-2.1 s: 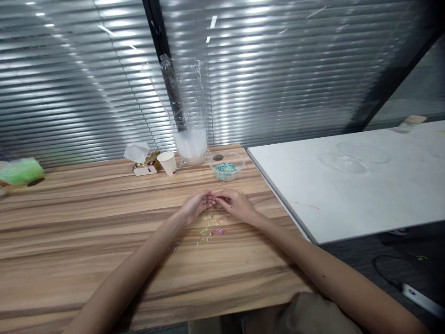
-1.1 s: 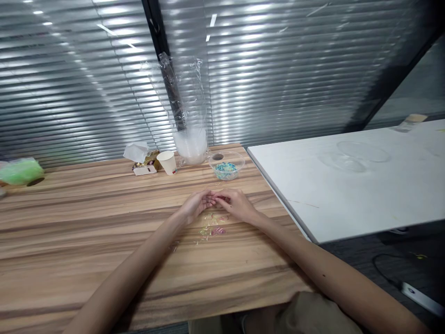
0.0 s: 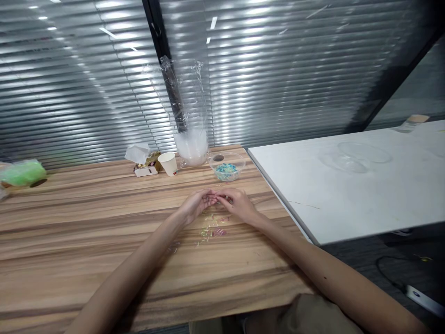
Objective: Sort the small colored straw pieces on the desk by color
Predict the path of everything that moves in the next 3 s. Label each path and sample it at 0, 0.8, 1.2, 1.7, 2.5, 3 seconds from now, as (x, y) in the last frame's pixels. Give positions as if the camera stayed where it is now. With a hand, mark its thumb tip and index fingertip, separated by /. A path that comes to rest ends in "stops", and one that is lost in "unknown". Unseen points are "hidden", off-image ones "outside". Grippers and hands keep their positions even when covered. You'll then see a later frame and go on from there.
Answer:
left hand: (211, 191)/(216, 193) (216, 193)/(225, 198) (213, 190)/(224, 196) (217, 194)/(223, 196) (221, 200)/(223, 201) (220, 199)/(220, 198)
right hand: (218, 198)/(211, 195) (227, 187)/(224, 189) (226, 189)/(223, 190) (220, 196)/(218, 197) (222, 191)/(218, 192) (224, 190)/(219, 192)

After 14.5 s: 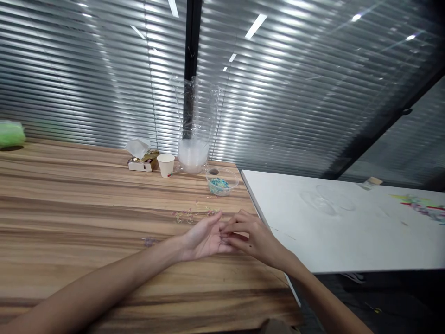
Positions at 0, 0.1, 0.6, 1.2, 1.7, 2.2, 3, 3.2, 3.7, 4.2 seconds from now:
small bunch of purple straw pieces: (225, 238) (225, 238) (220, 231) (148, 243) (149, 256) stops
left hand: (224, 211)/(242, 224) (224, 211)/(240, 225) (229, 225)/(233, 225) (142, 233)/(150, 230) (142, 223)/(159, 215) (154, 269)/(171, 244) (213, 225)/(219, 208) (211, 227)/(217, 210) (200, 193)/(204, 194) (200, 196)/(202, 199)
right hand: (225, 239)/(220, 236) (225, 238)/(220, 236) (230, 215)/(230, 216) (226, 221)/(226, 223) (229, 219)/(227, 219) (236, 212)/(232, 219) (226, 203)/(221, 204) (217, 203)/(215, 205) (217, 206)/(215, 202) (213, 199)/(211, 198)

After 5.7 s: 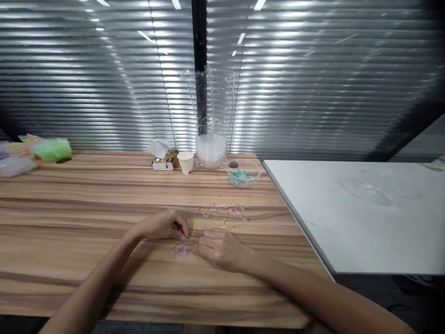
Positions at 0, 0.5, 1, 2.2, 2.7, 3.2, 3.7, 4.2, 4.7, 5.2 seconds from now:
left hand: (187, 240)/(188, 242) (189, 241)/(189, 243) (217, 211)/(220, 211) (228, 204)/(231, 201) (226, 201)/(230, 201) (227, 201)/(232, 206) (226, 202)/(232, 207) (226, 204)/(231, 207) (231, 201)/(236, 203) (235, 203)/(239, 204)
right hand: (196, 250)/(201, 255) (197, 254)/(201, 256) (246, 205)/(237, 200) (243, 210)/(241, 200) (241, 211)/(239, 201) (242, 208)/(242, 204) (241, 206)/(242, 206) (238, 207)/(237, 207) (243, 208)/(242, 207) (243, 209)/(239, 206)

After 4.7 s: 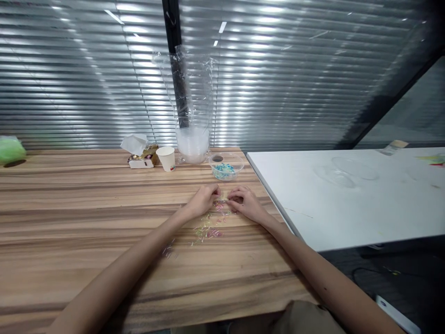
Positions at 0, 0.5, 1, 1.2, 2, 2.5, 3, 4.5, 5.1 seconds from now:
pinch of purple straw pieces: (218, 197) (219, 197) (219, 198) (221, 199) (218, 198) (210, 190) (183, 221) (173, 243) (173, 242)
left hand: (215, 196)/(220, 198) (219, 198)/(224, 198) (219, 198)/(225, 199) (220, 200)/(227, 202) (217, 199)/(221, 202) (210, 190)/(211, 194) (183, 224)/(184, 224) (175, 246)/(177, 247) (176, 244)/(177, 246)
right hand: (228, 202)/(226, 201) (227, 203)/(224, 200) (225, 202)/(223, 201) (225, 202)/(223, 202) (226, 201)/(222, 203) (230, 194)/(228, 197) (216, 208)/(214, 210) (222, 202)/(220, 206) (221, 203)/(221, 206)

